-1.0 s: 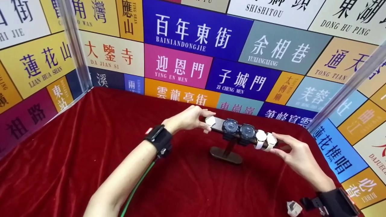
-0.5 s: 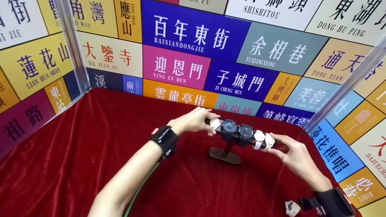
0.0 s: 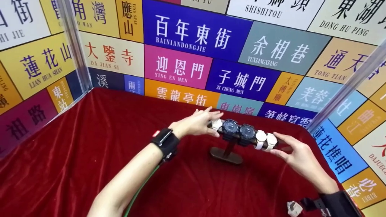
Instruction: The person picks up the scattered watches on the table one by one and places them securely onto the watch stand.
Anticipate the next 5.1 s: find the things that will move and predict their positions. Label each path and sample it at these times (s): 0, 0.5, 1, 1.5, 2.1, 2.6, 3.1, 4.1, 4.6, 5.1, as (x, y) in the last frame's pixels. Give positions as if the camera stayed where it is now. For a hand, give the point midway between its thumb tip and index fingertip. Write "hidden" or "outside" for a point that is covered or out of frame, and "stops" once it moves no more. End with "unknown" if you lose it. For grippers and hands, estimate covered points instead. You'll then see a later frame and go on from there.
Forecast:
white watch with silvery face: (294, 209) (294, 209) (294, 209) (280, 201) (261, 192) (229, 161) (232, 157) (222, 167) (218, 180) (227, 153)
left hand: (225, 121) (211, 124) (195, 156) (193, 164) (198, 168) (219, 160) (235, 158) (229, 166) (225, 177) (224, 149)
right hand: (275, 139) (290, 171) (288, 206) unknown

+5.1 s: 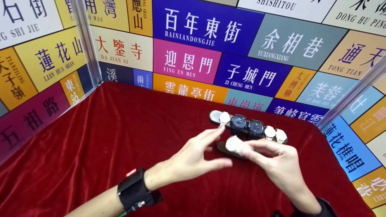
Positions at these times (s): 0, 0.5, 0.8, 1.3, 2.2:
white watch with silvery face: (237, 146) (227, 145) (221, 143) (194, 111) (215, 117)
left hand: (233, 143) (237, 140) (232, 141) (201, 112) (217, 119)
right hand: (247, 146) (237, 150) (235, 148) (291, 131) (287, 138)

